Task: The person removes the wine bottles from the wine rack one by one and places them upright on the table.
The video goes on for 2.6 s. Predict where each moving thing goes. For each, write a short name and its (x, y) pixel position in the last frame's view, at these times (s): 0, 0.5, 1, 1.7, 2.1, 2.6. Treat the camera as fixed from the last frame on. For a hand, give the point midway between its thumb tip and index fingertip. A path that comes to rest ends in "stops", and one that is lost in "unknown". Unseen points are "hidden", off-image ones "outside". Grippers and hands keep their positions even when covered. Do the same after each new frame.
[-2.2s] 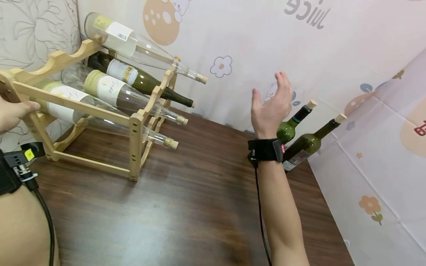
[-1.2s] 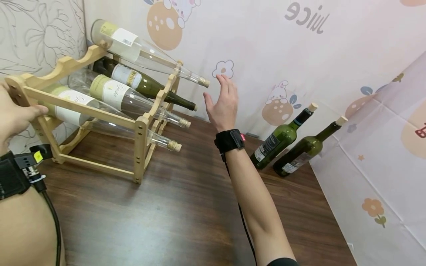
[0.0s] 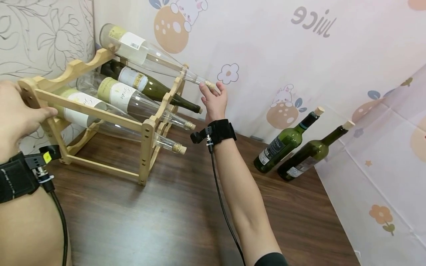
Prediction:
clear wine bottle with white and yellow label: (148, 53) (148, 52) (149, 53) (151, 54) (159, 58) (173, 60)
right hand: (216, 81) (209, 76) (204, 71) (206, 74) (214, 76) (226, 80)

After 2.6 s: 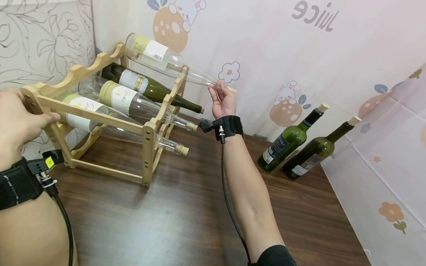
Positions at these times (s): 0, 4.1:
clear wine bottle with white and yellow label: (172, 61) (265, 114)
left hand: (50, 111) (44, 103)
right hand: (227, 79) (294, 83)

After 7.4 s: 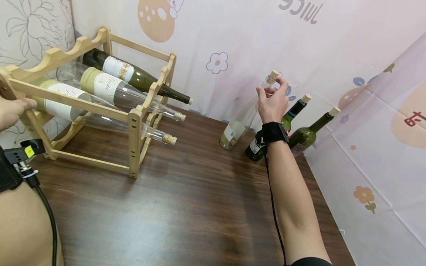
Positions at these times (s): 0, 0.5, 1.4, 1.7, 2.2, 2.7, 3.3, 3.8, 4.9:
left hand: (22, 88) (21, 93) (21, 98) stops
right hand: (275, 80) (276, 81) (279, 91) (269, 99) (222, 117) (195, 129) (174, 138) (170, 133) (168, 132)

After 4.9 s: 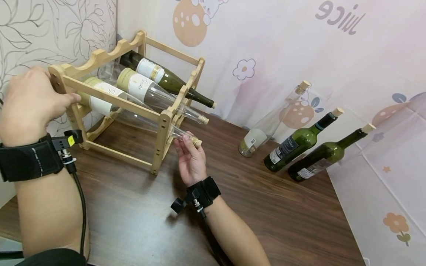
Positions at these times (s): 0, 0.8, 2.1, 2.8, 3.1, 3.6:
clear wine bottle with white and yellow label: (128, 105) (129, 105) (155, 112) (172, 120) (180, 122) (199, 129)
left hand: (69, 95) (69, 95) (75, 93) stops
right hand: (192, 134) (191, 133) (214, 135) (231, 140) (239, 143) (258, 149)

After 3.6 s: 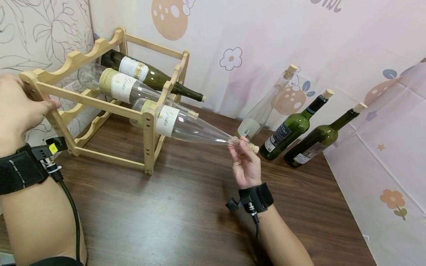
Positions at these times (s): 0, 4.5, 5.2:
clear wine bottle with white and yellow label: (186, 125) (334, 161) (331, 159)
right hand: (249, 140) (380, 133) (374, 131)

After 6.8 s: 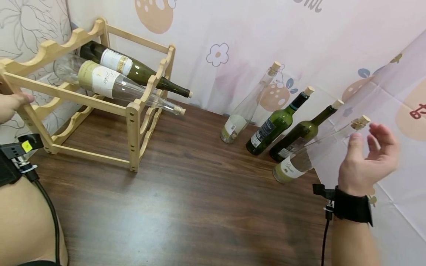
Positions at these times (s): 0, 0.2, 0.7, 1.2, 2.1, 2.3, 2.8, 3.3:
right hand: (375, 130) (334, 130) (287, 125) (253, 123) (220, 119) (214, 118) (200, 113) (190, 110)

